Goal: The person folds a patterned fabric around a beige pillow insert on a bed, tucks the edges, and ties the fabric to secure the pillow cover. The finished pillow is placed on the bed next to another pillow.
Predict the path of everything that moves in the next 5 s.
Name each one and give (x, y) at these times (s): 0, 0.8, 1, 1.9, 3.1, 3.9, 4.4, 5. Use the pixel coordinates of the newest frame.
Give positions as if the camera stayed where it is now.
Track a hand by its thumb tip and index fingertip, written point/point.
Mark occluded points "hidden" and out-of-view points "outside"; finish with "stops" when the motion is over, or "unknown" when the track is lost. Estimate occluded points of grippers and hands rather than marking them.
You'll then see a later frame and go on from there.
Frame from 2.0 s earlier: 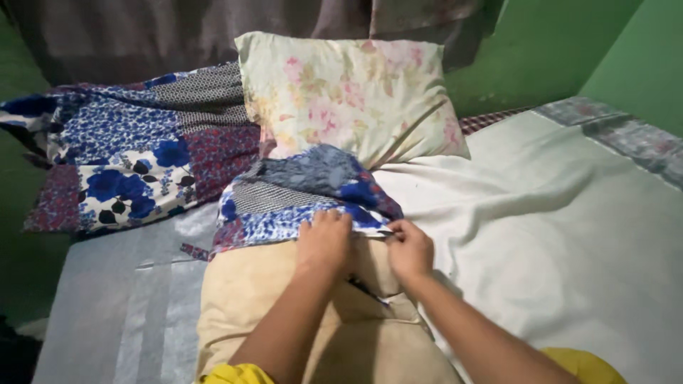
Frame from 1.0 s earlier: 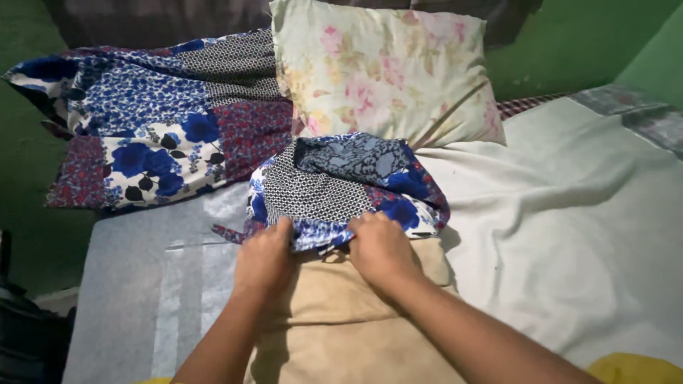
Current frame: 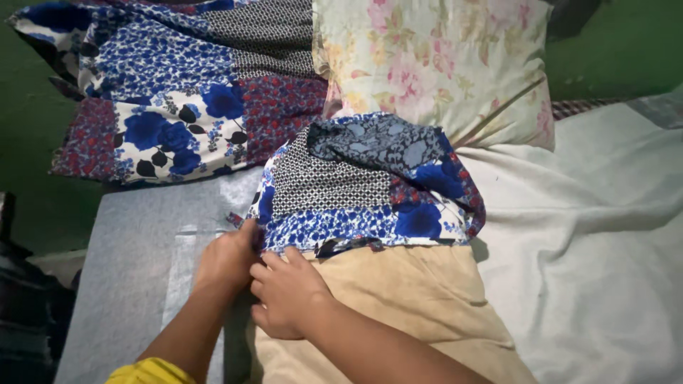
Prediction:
blue and purple patchwork pillow cover: (365, 186) (366, 186) (366, 185) (357, 188) (362, 193) (373, 176) (371, 210) (377, 208)
beige pillow insert: (374, 311) (372, 311) (374, 312) (377, 324) (364, 325) (371, 324) (396, 359) (394, 360)
left hand: (258, 252)/(253, 237) (331, 240)/(312, 229) (284, 246)/(265, 239) (411, 235)/(402, 220) (469, 272)/(429, 227) (413, 252)/(394, 205) (355, 310)/(357, 288) (285, 278)/(269, 261)
right hand: (259, 312)/(273, 294) (368, 229)/(368, 220) (457, 243)/(450, 227) (441, 252)/(424, 235) (449, 247)/(436, 241) (485, 213)/(488, 220) (419, 267)/(416, 252) (430, 265)/(430, 249)

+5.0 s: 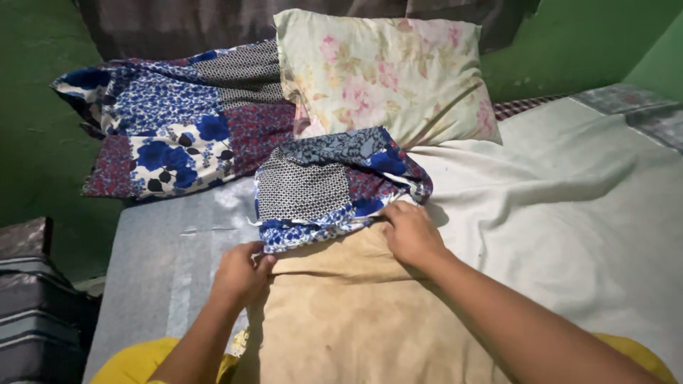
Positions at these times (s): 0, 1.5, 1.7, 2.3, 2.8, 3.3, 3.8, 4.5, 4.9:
blue and purple patchwork pillow cover: (339, 187) (350, 183) (351, 178) (344, 180) (338, 177) (334, 181) (337, 179) (336, 180) (326, 188)
beige pillow insert: (368, 304) (368, 302) (360, 296) (348, 310) (336, 309) (313, 316) (307, 315) (328, 295) (328, 295)
left hand: (273, 252)/(260, 244) (297, 234)/(298, 246) (297, 231)/(289, 238) (287, 263)/(277, 253) (353, 244)/(338, 226) (387, 225)/(384, 216) (400, 251)/(397, 240) (385, 203)/(390, 186) (377, 224)/(383, 194)
right hand: (386, 224)/(385, 212) (293, 252)/(301, 246) (288, 237)/(297, 228) (299, 280)/(314, 252) (417, 242)/(419, 232) (408, 233)/(401, 215) (417, 248)/(410, 246) (419, 202)/(416, 204) (408, 225)/(405, 228)

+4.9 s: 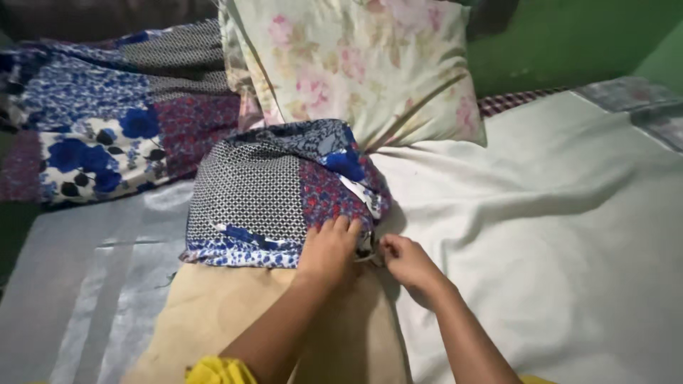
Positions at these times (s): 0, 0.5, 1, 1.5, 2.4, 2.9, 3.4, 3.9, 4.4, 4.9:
blue and purple patchwork pillow cover: (290, 194) (307, 204) (314, 201) (313, 209) (323, 202) (278, 112) (254, 178) (288, 148) (274, 145) (270, 159)
beige pillow insert: (277, 318) (292, 336) (310, 350) (309, 360) (315, 344) (225, 248) (283, 317) (311, 294) (325, 280) (318, 305)
left hand: (343, 238)/(350, 205) (343, 299)/(334, 284) (262, 274)/(251, 265) (268, 297)/(262, 279) (232, 261)/(233, 283) (189, 69)/(180, 100) (365, 157)/(353, 165) (277, 159)/(274, 156) (286, 203)/(287, 192) (294, 224)/(294, 220)
right hand: (383, 239)/(380, 241) (374, 281)/(384, 283) (323, 279)/(326, 257) (337, 295)/(349, 288) (361, 271)/(399, 248) (345, 190)/(354, 186) (462, 68)/(428, 105) (374, 177)/(379, 175) (335, 205)/(341, 194) (356, 261)/(350, 255)

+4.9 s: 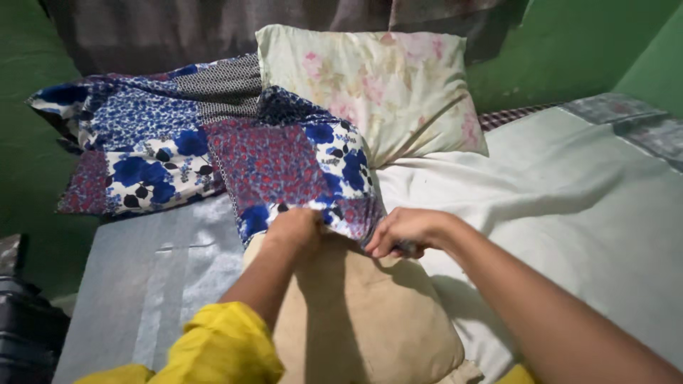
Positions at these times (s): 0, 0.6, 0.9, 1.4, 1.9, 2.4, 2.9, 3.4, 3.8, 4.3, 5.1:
blue and purple patchwork pillow cover: (297, 171) (292, 164) (297, 169) (294, 178) (307, 176) (320, 185) (325, 186) (329, 189) (329, 183) (325, 198) (306, 203)
beige pillow insert: (347, 299) (339, 289) (329, 281) (318, 291) (332, 291) (342, 305) (353, 310) (358, 305) (370, 302) (365, 328) (343, 335)
left hand: (319, 228)/(317, 226) (324, 239)/(316, 234) (347, 243)/(324, 243) (391, 240)/(370, 218) (388, 238)/(365, 198) (346, 242)/(323, 215) (267, 253)/(260, 241) (251, 253)/(252, 237) (271, 236)/(280, 243) (274, 281)/(263, 282) (364, 254)/(355, 235)
right hand: (380, 255)/(372, 252) (367, 226)/(369, 207) (395, 218)/(392, 212) (391, 232)/(374, 236) (391, 243)/(403, 257) (406, 270)/(422, 254) (272, 297)/(285, 249) (268, 293)/(281, 247) (282, 274)/(285, 236) (285, 295)/(292, 278) (383, 252)/(389, 221)

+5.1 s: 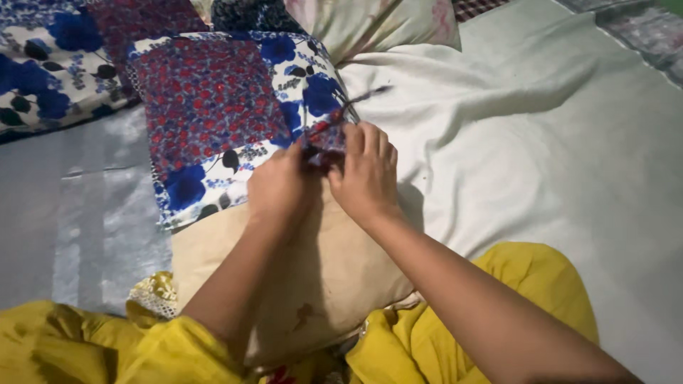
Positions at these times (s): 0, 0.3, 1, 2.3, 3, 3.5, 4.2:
blue and purple patchwork pillow cover: (243, 112) (253, 118) (262, 110) (303, 79) (283, 102) (292, 123) (296, 109)
beige pillow insert: (293, 251) (301, 257) (306, 251) (311, 175) (309, 203) (304, 228) (309, 213)
left hand: (315, 169)/(305, 150) (326, 194)/(309, 182) (337, 185)/(339, 182) (235, 49)/(185, 26) (301, 143)/(300, 141) (271, 194)/(268, 185) (268, 154)/(209, 116)
right hand: (334, 166)/(341, 132) (346, 167)/(338, 154) (384, 176)/(375, 154) (386, 57)/(404, 91) (348, 150)/(356, 136) (362, 215)/(373, 185) (377, 125)/(380, 132)

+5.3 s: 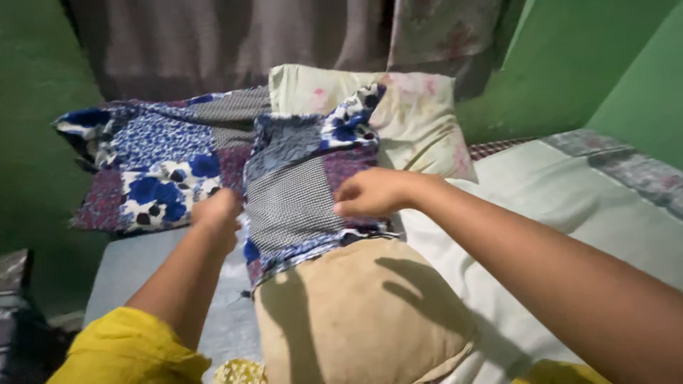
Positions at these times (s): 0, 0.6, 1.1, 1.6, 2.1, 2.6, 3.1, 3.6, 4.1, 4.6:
blue and purple patchwork pillow cover: (312, 190) (312, 193) (310, 195) (315, 202) (312, 208) (324, 204) (326, 204) (323, 214) (320, 219) (327, 207)
beige pillow insert: (357, 299) (361, 307) (349, 304) (352, 314) (346, 317) (358, 318) (362, 325) (371, 332) (362, 342) (365, 325)
left hand: (243, 185)/(243, 189) (333, 264)/(323, 252) (348, 249)/(336, 253) (369, 274)/(351, 269) (400, 290)/(365, 261) (409, 297)/(379, 245) (321, 279)/(311, 278) (314, 329)/(306, 316) (261, 315)/(257, 300) (264, 308)/(250, 305)
right hand: (336, 212)/(339, 201) (374, 265)/(375, 261) (366, 299)/(362, 269) (381, 255)/(382, 250) (406, 274)/(405, 276) (426, 291)/(436, 291) (431, 279)/(427, 268) (325, 335)/(334, 325) (291, 371)/(301, 310) (282, 350)/(289, 300)

